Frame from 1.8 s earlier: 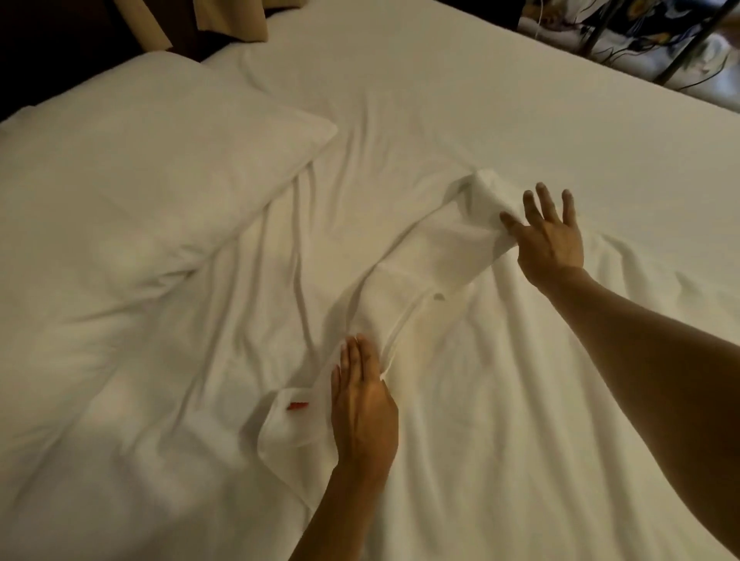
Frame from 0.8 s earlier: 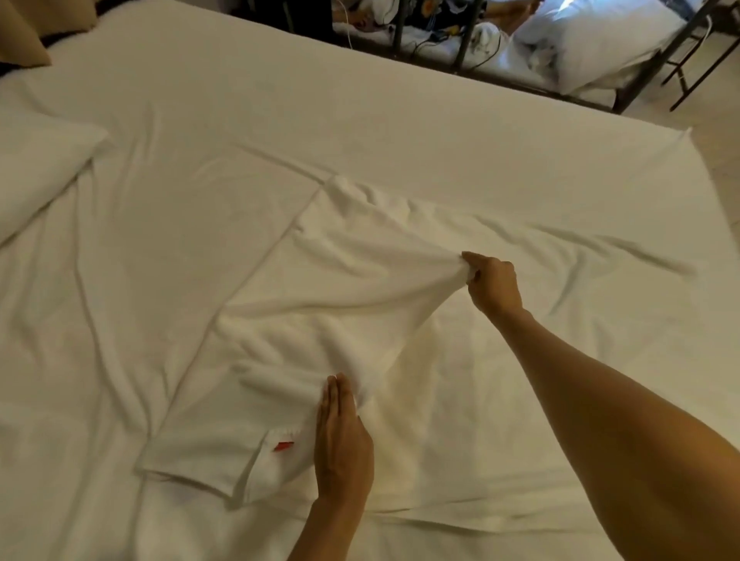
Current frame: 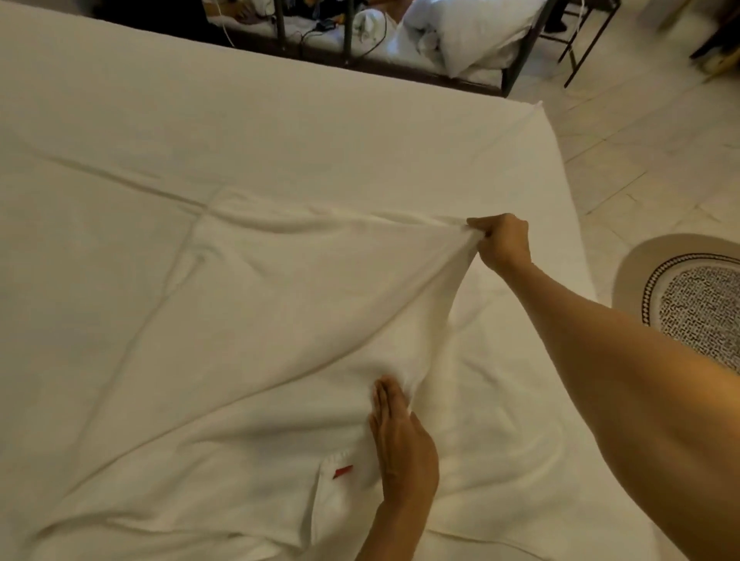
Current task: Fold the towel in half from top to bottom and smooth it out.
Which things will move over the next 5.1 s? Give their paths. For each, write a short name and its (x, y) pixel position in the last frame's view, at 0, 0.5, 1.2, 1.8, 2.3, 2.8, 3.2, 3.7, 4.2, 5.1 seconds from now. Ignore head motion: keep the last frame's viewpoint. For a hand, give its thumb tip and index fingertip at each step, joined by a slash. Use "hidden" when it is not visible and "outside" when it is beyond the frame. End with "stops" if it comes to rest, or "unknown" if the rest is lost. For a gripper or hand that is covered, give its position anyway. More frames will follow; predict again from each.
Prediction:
white towel with red tag: (318, 364) (344, 365) (355, 367) (358, 365) (364, 365) (363, 379) (361, 374) (367, 390) (378, 389) (300, 463)
left hand: (399, 407)/(377, 371) (510, 417)/(484, 381) (552, 481)/(524, 428) (542, 531)/(548, 506) (457, 487)/(444, 461) (246, 558)/(238, 507) outside/(187, 519) outside outside/(170, 516) outside/(8, 540)
right hand: (495, 240)/(474, 222) (549, 225)/(537, 222) (509, 340)/(508, 315) (548, 369)/(541, 339) (559, 428)/(561, 394) outside/(507, 514) outside/(519, 511) outside/(542, 518) (537, 554)/(535, 499) outside

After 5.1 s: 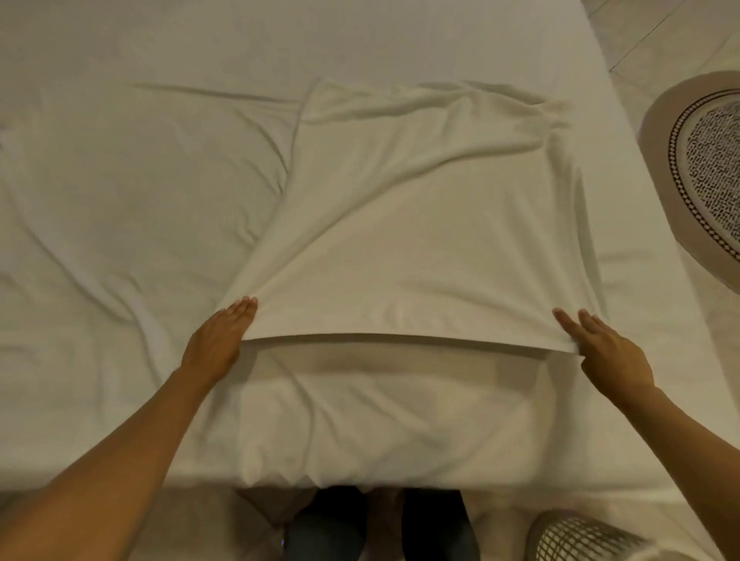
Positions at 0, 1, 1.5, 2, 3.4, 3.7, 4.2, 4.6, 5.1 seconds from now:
white towel with red tag: (422, 220) (397, 262) (391, 277) (391, 281) (408, 238) (409, 234) (400, 238) (404, 256) (382, 303)
left hand: (214, 339)/(246, 297) (285, 378)/(307, 344) (297, 435)/(305, 388) (316, 370)/(318, 330) (337, 142)/(328, 112) (341, 143)/(339, 119) (329, 126)/(328, 130) (311, 164)/(322, 141) (290, 240)/(296, 204)
right hand: (599, 352)/(563, 308) (479, 403)/(461, 352) (460, 452)/(474, 405) (461, 396)/(476, 364) (507, 153)/(516, 143) (499, 161)/(517, 149) (514, 162)/(519, 156) (539, 177)/(537, 149) (539, 271)/(522, 244)

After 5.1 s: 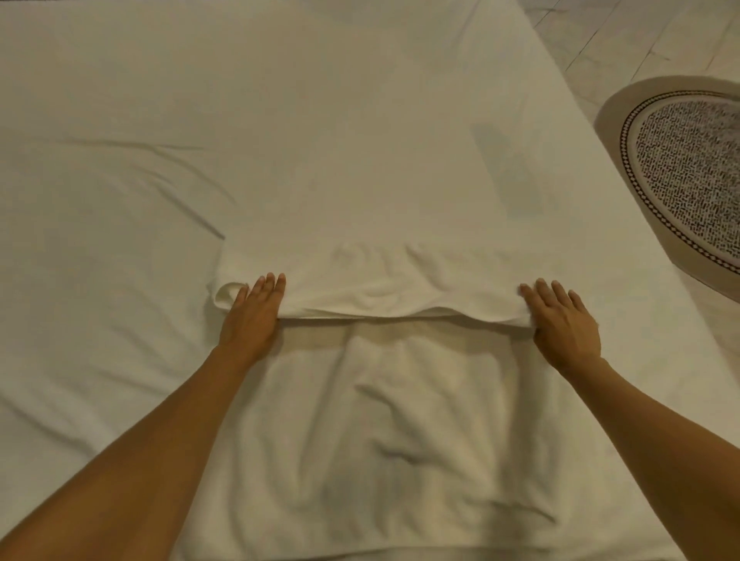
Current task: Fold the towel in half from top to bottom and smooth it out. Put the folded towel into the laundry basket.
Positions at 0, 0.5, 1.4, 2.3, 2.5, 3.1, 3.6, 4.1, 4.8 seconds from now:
white towel with red tag: (387, 370) (391, 409) (403, 428) (403, 423) (403, 423) (403, 423) (436, 441) (436, 434) (415, 445)
left hand: (272, 312)/(275, 270) (231, 439)/(256, 387) (300, 559)/(299, 489) (374, 477)/(366, 426) (376, 475)/(368, 426) (503, 401)/(512, 351) (549, 401)/(601, 371) (553, 379)/(573, 364) (535, 359)/(548, 347)
right hand: (553, 316)/(529, 286) (590, 443)/(560, 400) (518, 555)/(511, 485) (470, 481)/(483, 439) (465, 474)/(481, 436) (583, 482)/(625, 472) (580, 478)/(604, 470) (565, 468)/(597, 467) (519, 501)/(544, 478)

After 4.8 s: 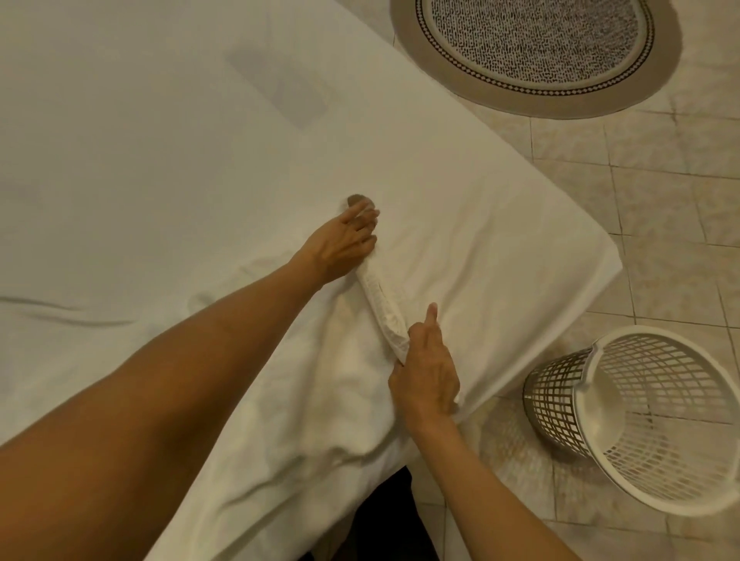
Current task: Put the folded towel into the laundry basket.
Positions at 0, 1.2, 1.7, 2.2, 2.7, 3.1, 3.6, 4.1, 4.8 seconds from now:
white towel with red tag: (295, 382) (166, 448) (117, 471) (127, 466) (127, 466) (127, 466) (132, 473) (95, 532) outside
left hand: (359, 244)/(370, 228) outside/(45, 399) outside/(21, 408) (60, 462)/(34, 408) (49, 402)/(24, 357) (92, 384)/(71, 351) (88, 410)/(63, 384) (40, 495)/(36, 433) outside
right hand: (400, 372)/(407, 341) outside/(98, 538) outside/(57, 522) outside/(103, 514) (105, 359)/(113, 313) (139, 350)/(149, 314) (154, 357)/(175, 319) (181, 410)/(161, 364) (171, 473)/(211, 426)

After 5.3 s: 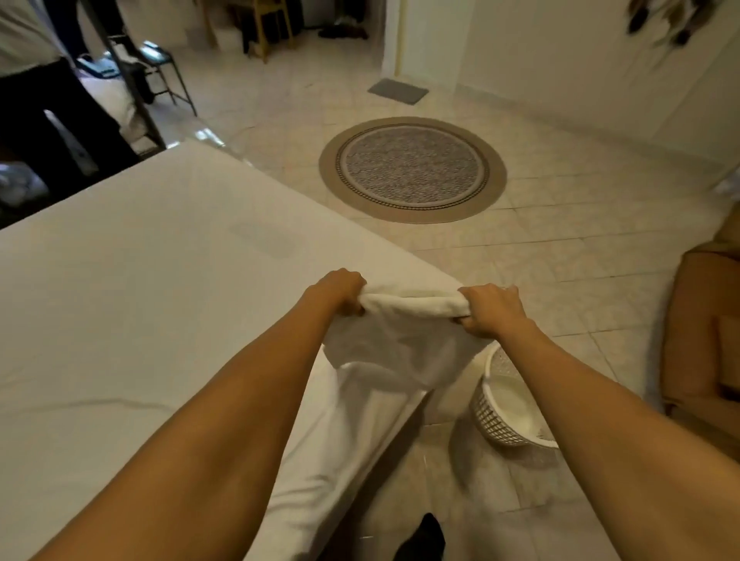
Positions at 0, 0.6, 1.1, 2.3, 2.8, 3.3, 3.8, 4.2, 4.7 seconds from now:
white towel with red tag: (407, 333) (577, 334) (582, 332) (553, 365) (537, 387) (532, 396) (528, 402) (529, 401) (534, 399)
left hand: (363, 311)/(356, 302) (543, 308)/(533, 298) (570, 311)/(554, 313) (527, 370)/(540, 377) (513, 396)/(526, 402) (510, 391)/(506, 406) (523, 401)/(519, 395) (527, 402)/(521, 395) (526, 411)/(526, 400)
right hand: (456, 313)/(460, 300) (616, 330)/(620, 324) (610, 329)/(622, 334) (564, 352)/(553, 357) (543, 374)/(529, 381) (535, 401)/(526, 399) (539, 415)/(538, 414) (541, 413)/(541, 412) (542, 420)/(545, 414)

